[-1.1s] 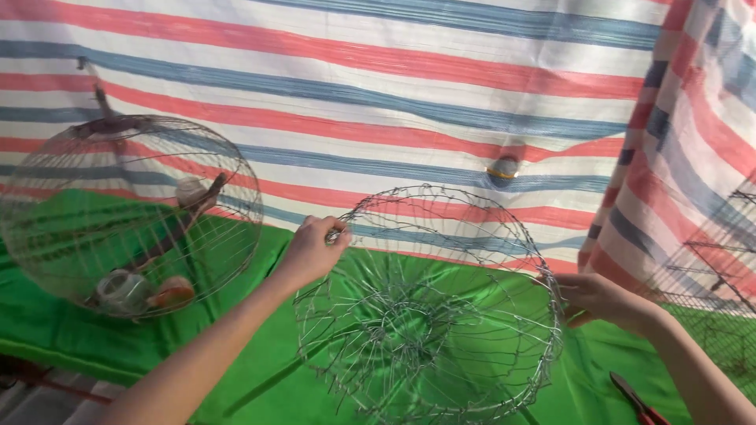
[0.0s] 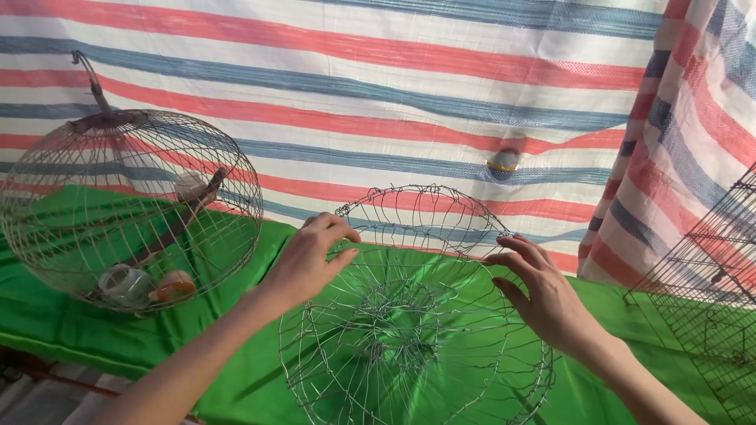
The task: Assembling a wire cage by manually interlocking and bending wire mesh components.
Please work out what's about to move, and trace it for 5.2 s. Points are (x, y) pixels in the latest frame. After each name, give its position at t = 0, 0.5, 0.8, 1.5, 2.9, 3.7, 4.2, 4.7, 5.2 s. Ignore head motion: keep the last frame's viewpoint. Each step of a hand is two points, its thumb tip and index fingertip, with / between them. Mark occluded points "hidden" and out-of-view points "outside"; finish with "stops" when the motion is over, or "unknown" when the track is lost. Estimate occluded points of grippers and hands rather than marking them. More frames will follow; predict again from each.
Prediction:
left hand: (355, 254)/(358, 241) (342, 253)/(359, 237) (359, 232)/(356, 235) (379, 234)/(377, 243) (398, 240)/(398, 256) (394, 241)/(397, 253) (371, 232)/(376, 236) (365, 240)/(367, 254) (356, 221)/(369, 235)
right hand: (494, 281)/(484, 261) (494, 276)/(484, 261) (496, 252)/(491, 230) (418, 220)/(419, 238) (418, 236)/(428, 249) (428, 233)/(439, 250) (439, 228)/(436, 245) (447, 231)/(451, 250) (449, 210)/(442, 213)

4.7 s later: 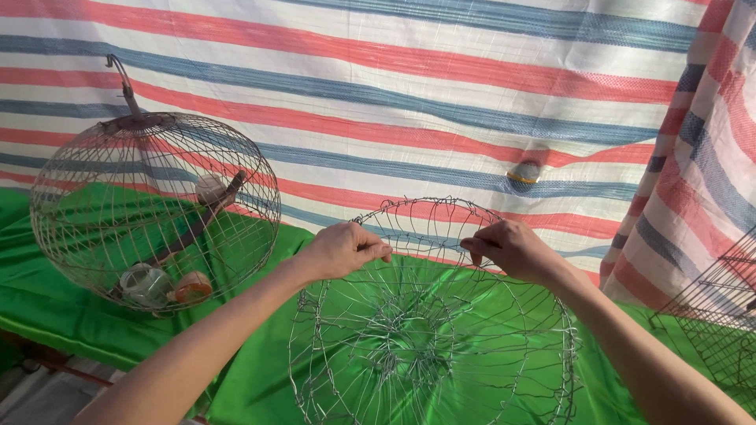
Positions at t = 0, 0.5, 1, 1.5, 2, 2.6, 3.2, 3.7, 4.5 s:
unfinished silver wire cage: (431, 327) (427, 326) (426, 324) (433, 323) (432, 324) (425, 321) (419, 322) (424, 319) (428, 301)
left hand: (385, 251)/(387, 264) (378, 230)/(389, 245) (349, 234)/(330, 214) (345, 232)/(338, 226) (346, 229)/(344, 225) (310, 228)/(314, 216) (290, 258)/(300, 268) (302, 251)/(305, 269) (321, 225)/(322, 250)
right hand: (469, 244)/(472, 264) (472, 223)/(464, 226) (497, 248)/(513, 226) (502, 241)/(510, 225) (508, 238)/(512, 224) (575, 244)/(561, 224) (566, 306)/(545, 307) (572, 301)/(541, 309) (563, 280)/(542, 294)

